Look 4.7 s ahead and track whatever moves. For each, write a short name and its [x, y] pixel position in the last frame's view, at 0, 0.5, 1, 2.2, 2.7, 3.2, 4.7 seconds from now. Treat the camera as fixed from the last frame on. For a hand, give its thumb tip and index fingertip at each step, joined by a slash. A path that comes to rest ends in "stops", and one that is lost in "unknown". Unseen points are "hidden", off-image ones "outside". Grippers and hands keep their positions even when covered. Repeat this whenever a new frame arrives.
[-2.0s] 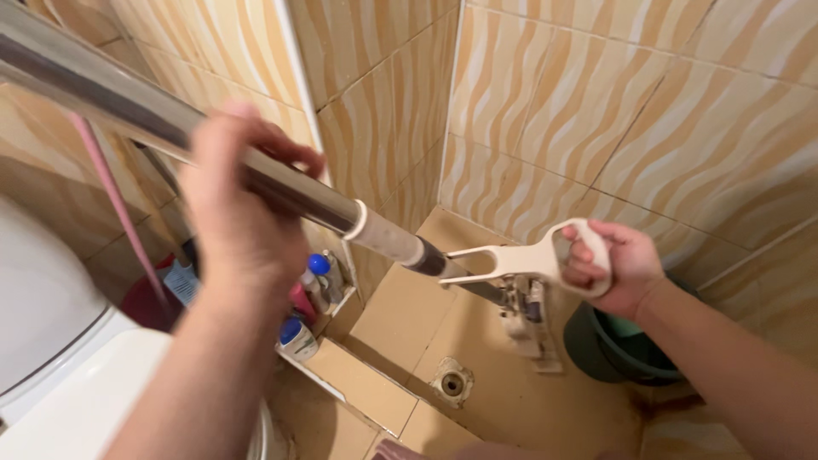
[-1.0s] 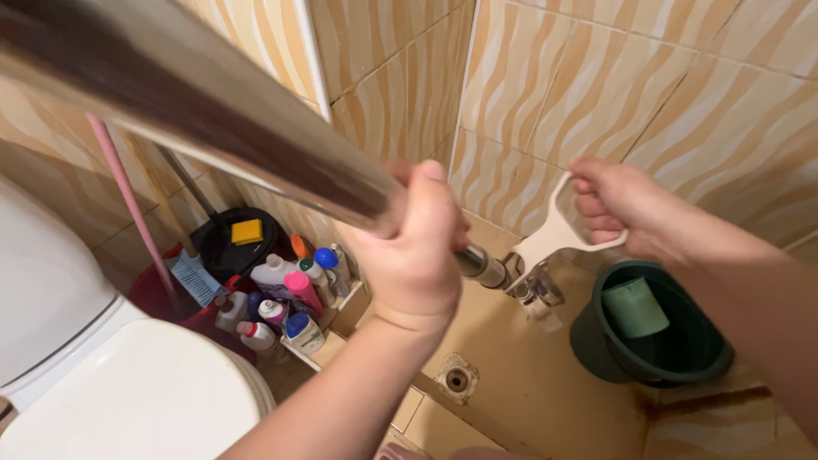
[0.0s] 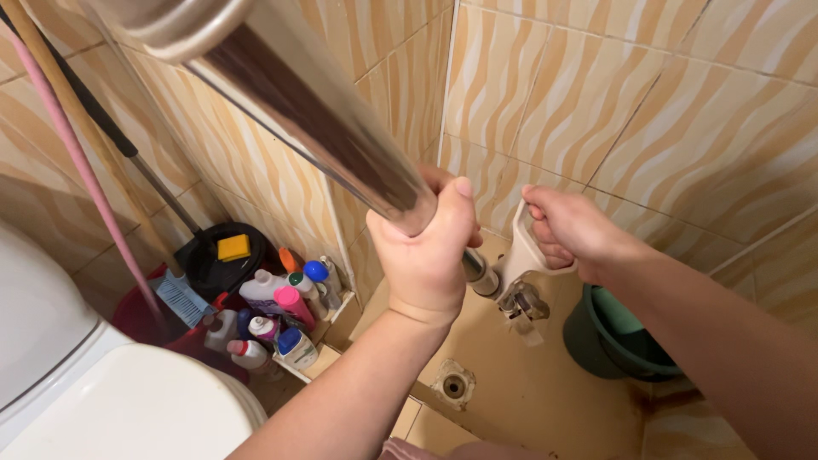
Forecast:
metal-handled squeeze mop: [409, 204] [425, 211] [435, 205] [406, 185] [384, 169] [361, 242] [233, 341]
left hand: [464, 181]/[458, 194] [490, 192]/[479, 217] [493, 192]/[487, 221] [455, 169]/[457, 196] [433, 151]/[437, 186] [419, 214]/[430, 249] [242, 369]/[258, 417]
right hand: [531, 186]/[546, 213] [534, 201]/[552, 227] [532, 219]/[550, 241] [577, 221]/[590, 246] [571, 264]/[572, 262] [480, 280]/[439, 291] outside/[312, 397]

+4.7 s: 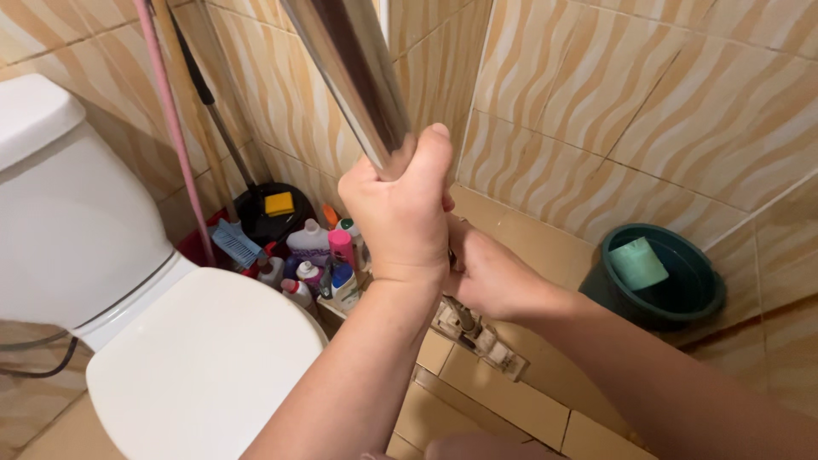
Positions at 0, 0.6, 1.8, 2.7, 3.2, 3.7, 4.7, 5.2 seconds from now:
metal-handled squeeze mop: [390, 153] [458, 185] outside outside outside outside outside outside
left hand: [435, 125]/[437, 166] [502, 179]/[499, 202] outside outside outside outside outside outside
right hand: [421, 282]/[415, 237] [534, 175]/[500, 145] unknown

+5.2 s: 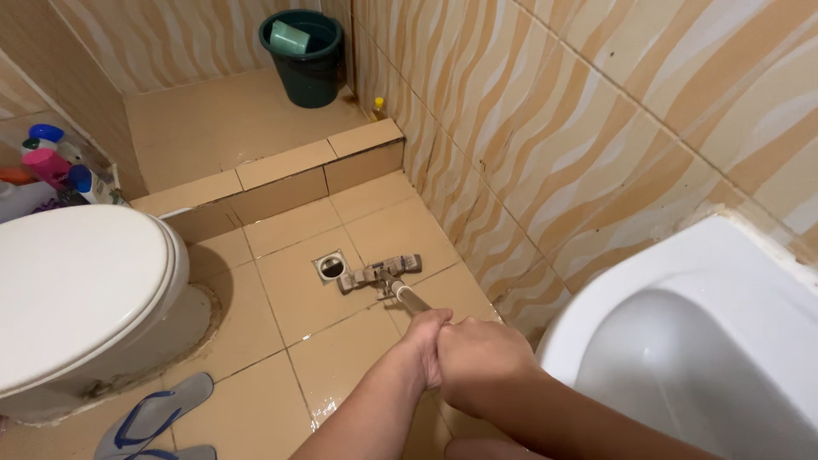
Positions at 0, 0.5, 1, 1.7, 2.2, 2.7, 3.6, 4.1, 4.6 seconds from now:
metal-handled squeeze mop: [414, 303] [407, 314] [410, 311] [381, 213] [386, 207] [309, 397] [197, 435] [230, 427] [261, 431]
left hand: [448, 310]/[475, 329] [434, 346]/[432, 350] [434, 346]/[421, 341] [391, 238]/[397, 246] [394, 194]/[418, 193] [328, 335]/[354, 321] [295, 412]/[306, 430] outside/[276, 438] [301, 442]/[325, 448]
right hand: [471, 385]/[465, 374] [441, 401]/[440, 390] [440, 388]/[441, 371] [390, 269]/[394, 251] [390, 223]/[390, 214] outside outside outside outside

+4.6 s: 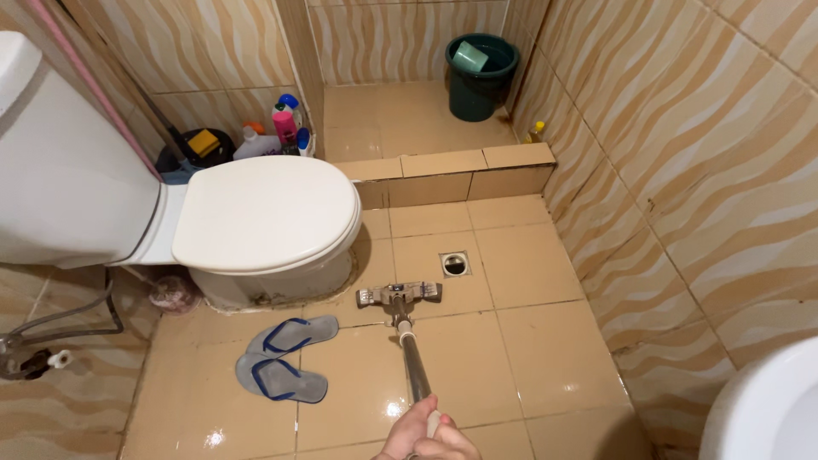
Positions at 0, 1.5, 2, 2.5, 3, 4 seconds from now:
metal-handled squeeze mop: [415, 367] [399, 195] [420, 203] [438, 310] outside outside
left hand: [427, 396]/[444, 410] [428, 221]/[443, 221] [442, 219]/[458, 227] [470, 304]/[478, 314] outside outside
right hand: [409, 445]/[403, 443] [392, 199]/[390, 202] [434, 235]/[445, 226] [461, 373]/[471, 369] outside outside

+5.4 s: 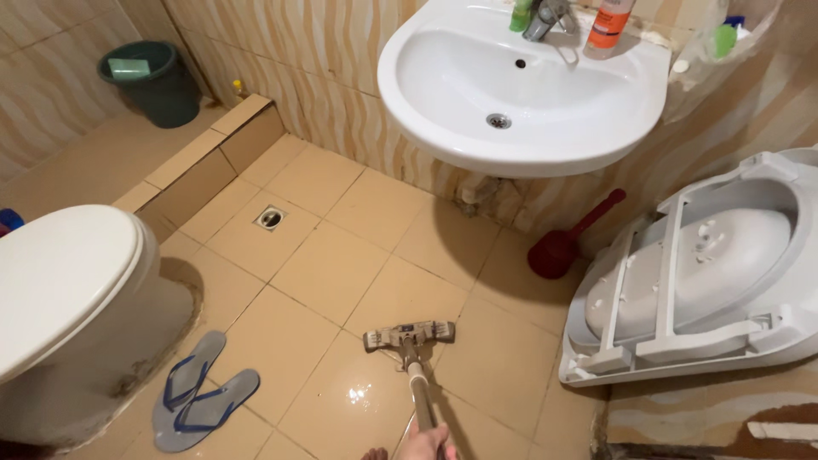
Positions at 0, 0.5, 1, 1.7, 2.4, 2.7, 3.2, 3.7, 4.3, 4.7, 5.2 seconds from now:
metal-handled squeeze mop: [422, 402] [407, 341] [367, 353] [441, 374] [441, 369] [451, 363] [443, 328] [415, 242] [420, 230] [498, 298] [590, 354]
left hand: [444, 420]/[435, 416] [440, 348]/[437, 347] [454, 281]/[463, 287] [495, 355]/[515, 360] [479, 381]/[482, 386] [485, 384]/[489, 387] [471, 347]/[471, 351] [440, 262]/[446, 269] [455, 268]/[446, 239] [501, 293]/[503, 293] [592, 366]/[582, 346]
right hand: [395, 452]/[391, 446] [406, 400]/[404, 402] [464, 321]/[461, 309] [516, 447]/[514, 427] outside/[501, 454] outside/[510, 432] [495, 392]/[495, 373] [456, 276]/[456, 264] [471, 253]/[462, 245] [538, 314]/[540, 324] [634, 374]/[671, 385]

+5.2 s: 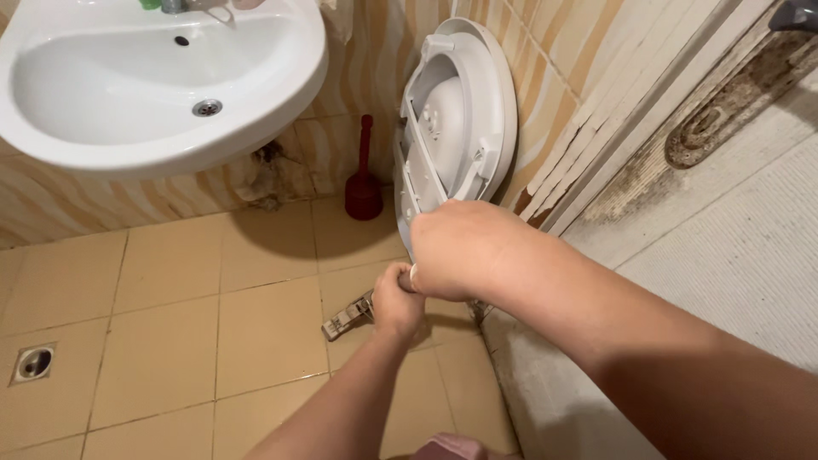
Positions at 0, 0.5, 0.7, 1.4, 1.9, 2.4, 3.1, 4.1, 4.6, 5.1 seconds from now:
metal-handled squeeze mop: [406, 281] [476, 291] [491, 300] [475, 315] [461, 299] [474, 304] [356, 279] [371, 159] [354, 200] [271, 242]
left hand: [425, 280]/[412, 270] [492, 311]/[481, 302] [492, 319]/[486, 309] [469, 327]/[474, 321] [472, 318]/[461, 305] [471, 319]/[467, 308] [375, 295]/[361, 274] [389, 177]/[376, 185] [370, 208]/[339, 197] [288, 261]/[294, 253]
right hand: [417, 288]/[448, 273] [492, 274]/[526, 271] [526, 319]/[552, 312] [525, 336]/[527, 331] [499, 318]/[507, 312] [524, 314]/[523, 319] [385, 282]/[388, 278] [382, 73]/[377, 68] [373, 168]/[383, 152] [290, 204]/[299, 199]

